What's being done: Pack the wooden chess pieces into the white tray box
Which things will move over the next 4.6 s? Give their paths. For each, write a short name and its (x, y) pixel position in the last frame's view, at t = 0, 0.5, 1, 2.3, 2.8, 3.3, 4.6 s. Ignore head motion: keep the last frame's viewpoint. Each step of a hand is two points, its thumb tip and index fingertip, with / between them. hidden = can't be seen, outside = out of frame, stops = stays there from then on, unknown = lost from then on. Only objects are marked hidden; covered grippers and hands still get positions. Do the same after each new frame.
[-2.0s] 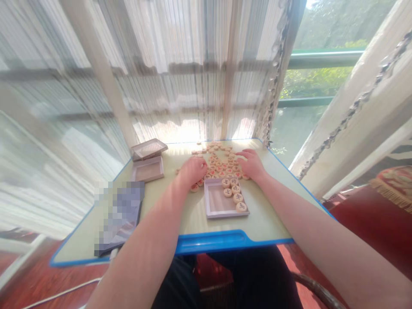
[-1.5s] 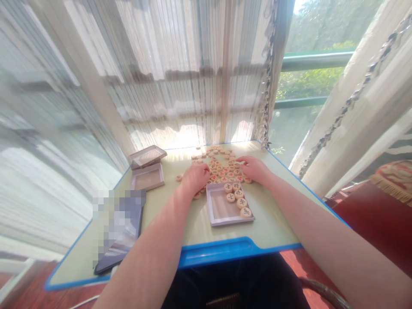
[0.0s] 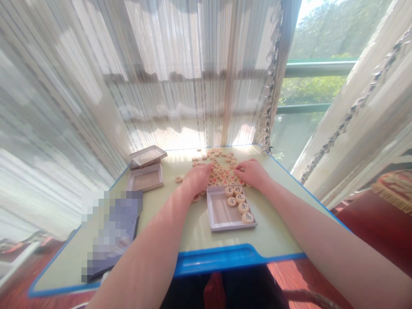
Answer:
round wooden chess piece: hidden (235, 166) (230, 171) (233, 191) (230, 195) (230, 198) (231, 200)
right hand: (235, 171)/(235, 173) (236, 169)/(232, 161) (231, 176)/(231, 156) (237, 196)/(233, 192) (233, 202)/(230, 199) (235, 202)/(229, 197) (236, 198)/(231, 194)

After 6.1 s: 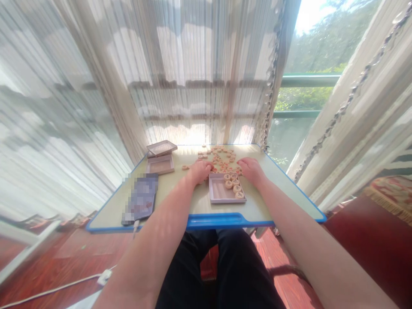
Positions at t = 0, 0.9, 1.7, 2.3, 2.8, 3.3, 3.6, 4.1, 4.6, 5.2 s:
round wooden chess piece: hidden (239, 167) (230, 167) (232, 170) (226, 193) (226, 193) (227, 195) hidden hidden hidden
right hand: (241, 161)/(236, 164) (240, 162)/(236, 165) (230, 169)/(229, 164) (231, 173)/(233, 169) (223, 198)/(225, 194) (223, 195)/(226, 192) (226, 195)/(224, 193) (228, 202)/(222, 199) (233, 201)/(225, 201) (235, 199)/(229, 201)

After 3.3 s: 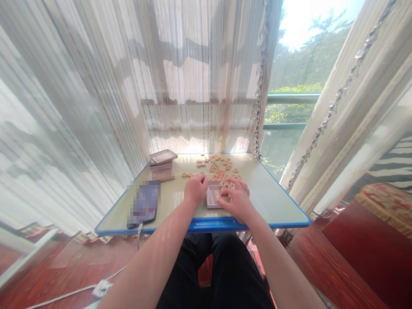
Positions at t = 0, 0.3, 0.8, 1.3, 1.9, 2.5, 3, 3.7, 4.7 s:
left hand: (206, 179)/(207, 185) (205, 180)/(206, 186) (206, 182)/(206, 189) (205, 180)/(205, 188) (205, 180)/(205, 186) (204, 179)/(205, 185) (204, 179)/(205, 185) (201, 178)/(203, 185) (208, 165)/(209, 163)
right hand: (219, 201)/(221, 198) (221, 201)/(220, 199) (223, 207)/(218, 205) (228, 207)/(220, 206) (230, 205)/(224, 207) (230, 205)/(224, 206) (231, 204)/(224, 207) (231, 202)/(224, 204) (221, 167)/(217, 164)

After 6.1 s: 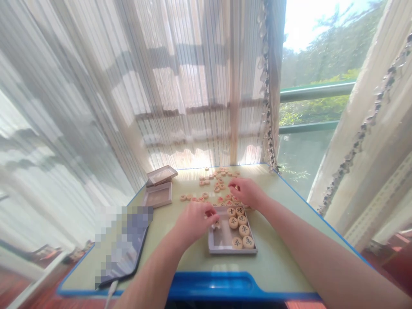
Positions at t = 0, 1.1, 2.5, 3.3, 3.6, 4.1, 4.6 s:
round wooden chess piece: (216, 223) (226, 235) (233, 232) stops
left hand: (216, 216)/(215, 221) (224, 236)/(223, 235) (230, 234)/(229, 235) (229, 231)/(229, 233) (227, 227)/(226, 230) (211, 189)/(216, 185) (224, 186)/(225, 186)
right hand: (231, 187)/(227, 189) (246, 201)/(245, 206) (244, 201)/(246, 210) (244, 203)/(244, 208) (244, 202)/(244, 207) (252, 194)/(254, 191) (249, 178)/(252, 179)

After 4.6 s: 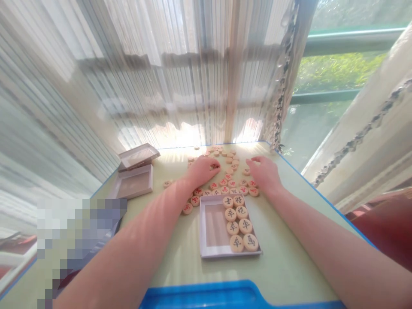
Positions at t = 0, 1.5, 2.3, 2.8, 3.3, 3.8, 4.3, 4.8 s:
round wooden chess piece: hidden (212, 162) (215, 181) (203, 195) (213, 213) (217, 221) (222, 221) (229, 221)
left hand: (219, 169)/(220, 168) (215, 165)/(217, 158) (235, 188)/(225, 172) (214, 196)/(211, 189) (225, 224)/(220, 216) (232, 235)/(225, 228) (234, 234)/(229, 226) (234, 234)/(229, 225)
right hand: (249, 159)/(251, 160) (244, 163)/(242, 164) (253, 160)/(249, 163) (245, 172)/(244, 170) (249, 186)/(246, 186) (250, 185)/(247, 186) (250, 186)/(247, 185) (241, 196)/(233, 194)

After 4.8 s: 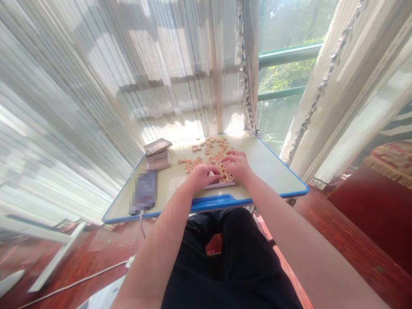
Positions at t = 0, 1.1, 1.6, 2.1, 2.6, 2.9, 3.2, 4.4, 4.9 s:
left hand: (222, 178)/(219, 176) (217, 171)/(217, 171) (220, 176)/(219, 176) (216, 175)/(217, 177) (204, 148)/(208, 147) (209, 152)/(209, 152) (207, 153)/(207, 154) (215, 150)/(214, 143) (190, 141)/(194, 143)
right hand: (227, 161)/(223, 161) (225, 166)/(220, 169) (224, 168)/(221, 172) (225, 168)/(221, 172) (222, 140)/(219, 143) (223, 142)/(220, 147) (228, 144)/(225, 143) (214, 153)/(213, 149) (230, 149)/(232, 150)

